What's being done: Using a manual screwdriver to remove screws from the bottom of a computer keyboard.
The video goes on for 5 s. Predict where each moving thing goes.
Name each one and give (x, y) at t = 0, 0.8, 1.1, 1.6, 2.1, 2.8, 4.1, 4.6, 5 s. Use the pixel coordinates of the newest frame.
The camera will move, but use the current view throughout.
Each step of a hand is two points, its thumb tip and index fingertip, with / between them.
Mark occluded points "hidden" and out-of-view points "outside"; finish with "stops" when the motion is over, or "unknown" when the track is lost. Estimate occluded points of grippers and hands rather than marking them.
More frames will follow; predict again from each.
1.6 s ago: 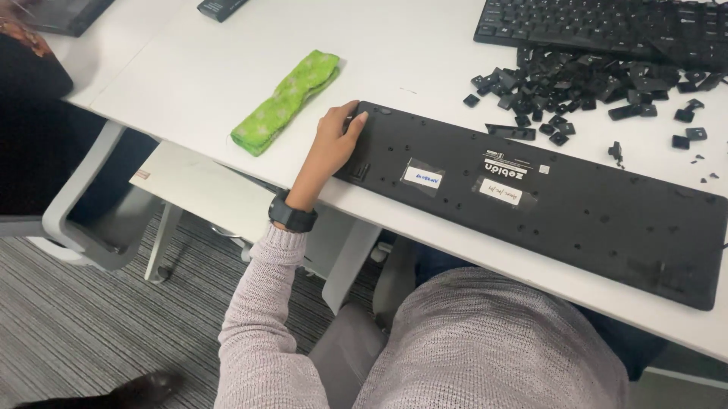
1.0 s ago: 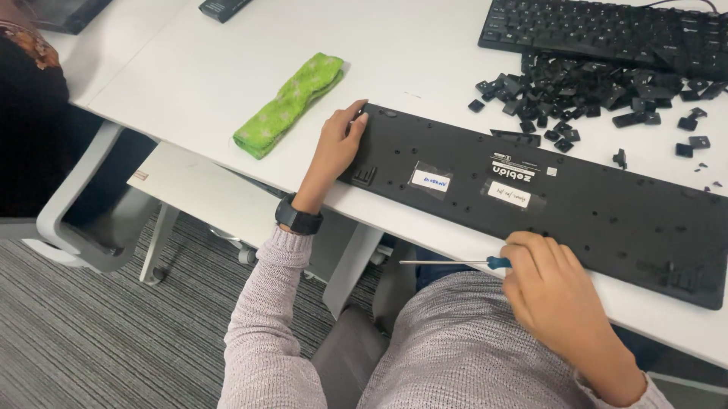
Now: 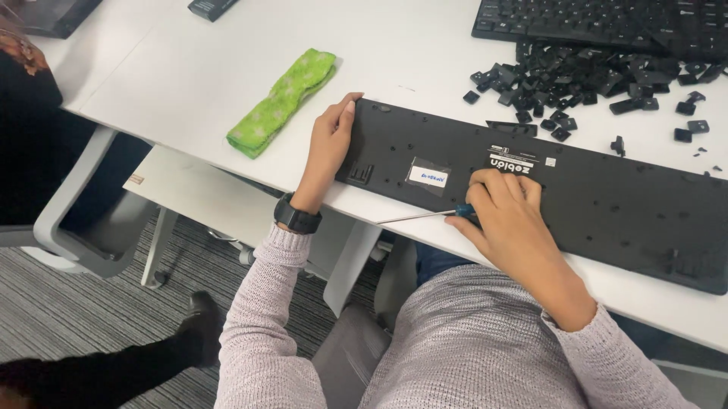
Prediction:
black Zebion keyboard with white labels: (523, 192) (523, 192) (523, 192) (525, 188) (517, 184) (515, 177) (514, 173) (514, 153) (526, 177)
blue-handled screwdriver: (458, 211) (465, 212) (465, 212) (467, 210) (473, 208) (543, 198) (591, 256) (571, 280) (647, 294)
left hand: (351, 105)/(359, 96) (333, 133)/(344, 132) (333, 140)/(343, 142) (333, 161)/(350, 144) (337, 187)/(350, 140) (335, 188)/(348, 146) stops
right hand: (449, 224)/(468, 200) (454, 223)/(474, 208) (455, 221)/(476, 205) (454, 223)/(479, 206) (457, 225)/(482, 206) (528, 213)/(526, 176) (599, 267)/(586, 264) (562, 293)/(568, 266) (643, 306)/(641, 275)

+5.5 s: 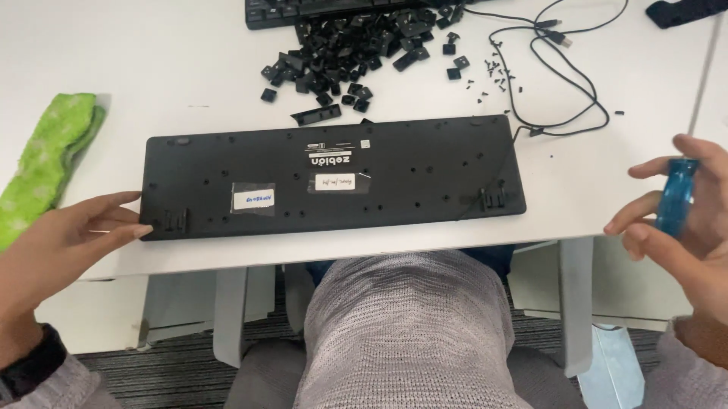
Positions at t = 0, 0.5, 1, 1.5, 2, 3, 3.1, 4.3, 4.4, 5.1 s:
black Zebion keyboard with white labels: (333, 177) (333, 177) (333, 177) (333, 177) (343, 182) (336, 184) (336, 183) (315, 194) (314, 195) (338, 188)
blue-handled screwdriver: (685, 161) (634, 173) (378, 190) (234, 201) (233, 186) (186, 196) (184, 199) (179, 198) (173, 206) (368, 182)
left hand: (147, 230)/(134, 199) (339, 228)/(341, 187) (94, 169)/(93, 154) (169, 166)/(183, 174) (162, 231)/(187, 197) (177, 245)/(194, 200) (177, 245)/(194, 200) (176, 238)/(125, 179) (171, 236)/(139, 175) (155, 229)/(143, 170)
right hand: (639, 219)/(674, 139) (576, 258)/(619, 154) (388, 214)/(364, 197) (246, 252)/(216, 210) (246, 239)/(213, 194) (208, 236)/(197, 223) (206, 231)/(201, 225) (183, 224)/(173, 220) (178, 230)/(168, 225) (365, 245)/(355, 196)

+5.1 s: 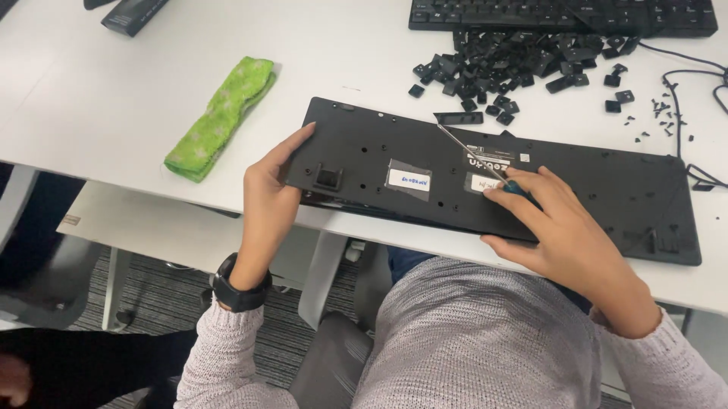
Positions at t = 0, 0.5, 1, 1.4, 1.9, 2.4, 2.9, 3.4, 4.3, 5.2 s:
black Zebion keyboard with white labels: (491, 182) (490, 181) (488, 178) (495, 176) (487, 174) (488, 176) (486, 185) (488, 188) (479, 164) (483, 177)
blue-handled screwdriver: (508, 184) (500, 194) (498, 191) (501, 191) (551, 138) (492, 108) (471, 108) (485, 109) outside (686, 205)
left hand: (301, 178)/(310, 124) (319, 170)/(287, 120) (327, 173)/(322, 163) (314, 162)/(322, 143) (310, 161)/(319, 144) (312, 161)/(318, 141) (312, 159)/(321, 140) (311, 156)/(322, 139) (288, 152)/(307, 151) (412, 212)/(413, 196)
right hand: (485, 244)/(490, 195) (483, 233)/(483, 196) (484, 222)/(484, 193) (480, 226)/(483, 194) (516, 186)/(526, 152) (466, 158)/(474, 122) (447, 159)/(464, 126) (479, 169)/(483, 135) (710, 168)/(722, 149) (654, 222)/(667, 196)

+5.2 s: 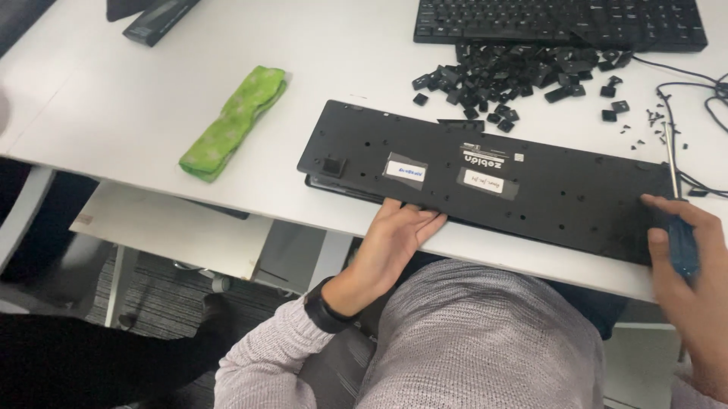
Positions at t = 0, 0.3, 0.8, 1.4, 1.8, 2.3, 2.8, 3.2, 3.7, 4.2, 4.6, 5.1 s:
black Zebion keyboard with white labels: (487, 180) (488, 175) (490, 180) (472, 178) stops
blue-handled screwdriver: (678, 216) (670, 210) (694, 211) outside outside outside outside outside outside outside outside outside
left hand: (417, 212)/(418, 197) (427, 214)/(424, 172) (421, 206)/(436, 219) (388, 213)/(402, 246) (477, 227)/(501, 206) (524, 281)/(547, 250) (524, 280)/(550, 248) (522, 279)/(551, 246) (517, 279)/(547, 244) (523, 283)/(547, 243) (534, 276)/(563, 238) outside
right hand: (648, 232)/(661, 207) (643, 227)/(653, 207) (684, 220)/(685, 198) outside outside outside outside outside outside outside outside outside

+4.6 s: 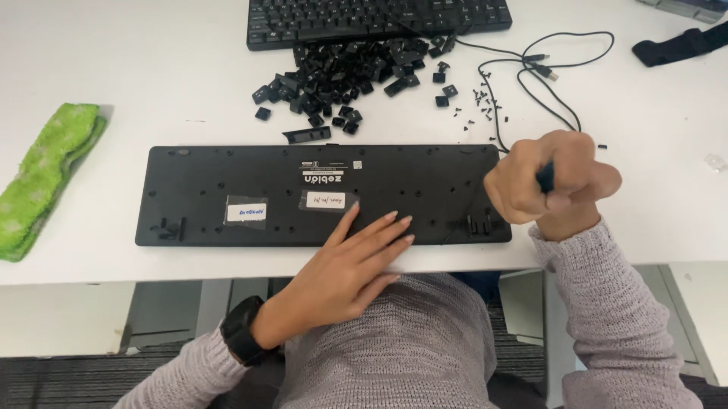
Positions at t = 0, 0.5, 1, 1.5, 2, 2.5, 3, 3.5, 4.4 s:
blue-handled screwdriver: (535, 182) (554, 174) (548, 173) (559, 162) (570, 152) (541, 164) (552, 152) (551, 150) (548, 147)
left hand: (398, 279)/(413, 237) (560, 186)/(616, 158) (576, 155)/(597, 157) (569, 164)/(594, 126) (599, 145)/(626, 106) (582, 156)/(591, 146) (586, 152)/(616, 139) (591, 176)/(619, 138) (582, 136)/(603, 138)
right hand: (557, 188)/(577, 172) (560, 175)/(562, 170) (558, 187)/(534, 164) (544, 178)/(560, 135) (527, 158)/(537, 144) (497, 167)/(495, 165) (502, 167)/(505, 147) (531, 164)/(550, 143) (498, 137)/(509, 150)

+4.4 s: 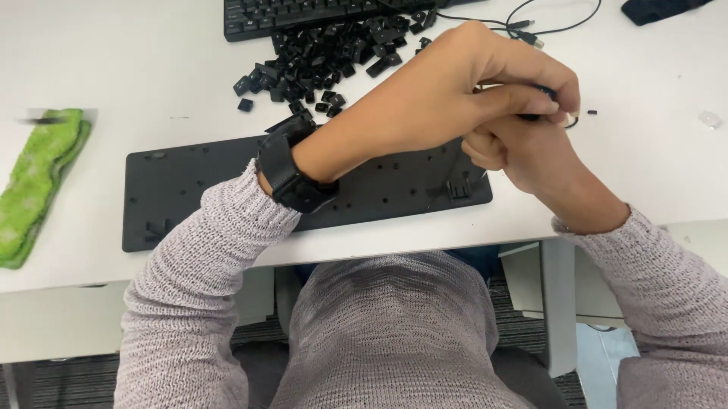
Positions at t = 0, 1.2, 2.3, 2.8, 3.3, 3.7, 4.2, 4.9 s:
blue-handled screwdriver: (520, 123) (507, 121) (496, 133) (484, 146) (519, 151) (520, 145) (522, 138) hidden
left hand: (549, 107)/(571, 108) (528, 98)/(530, 72) (535, 112)/(528, 75) (529, 105)/(541, 72) (603, 126)/(649, 124) (586, 88)/(638, 33) (577, 81)/(594, 23) (553, 121)/(592, 140)
right hand: (472, 117)/(483, 130) (466, 134)/(472, 141) (490, 148)/(493, 119) (494, 142)/(489, 127) (518, 161)/(508, 160) (515, 149)/(540, 99) (488, 143)/(511, 99) (494, 158)/(509, 160)

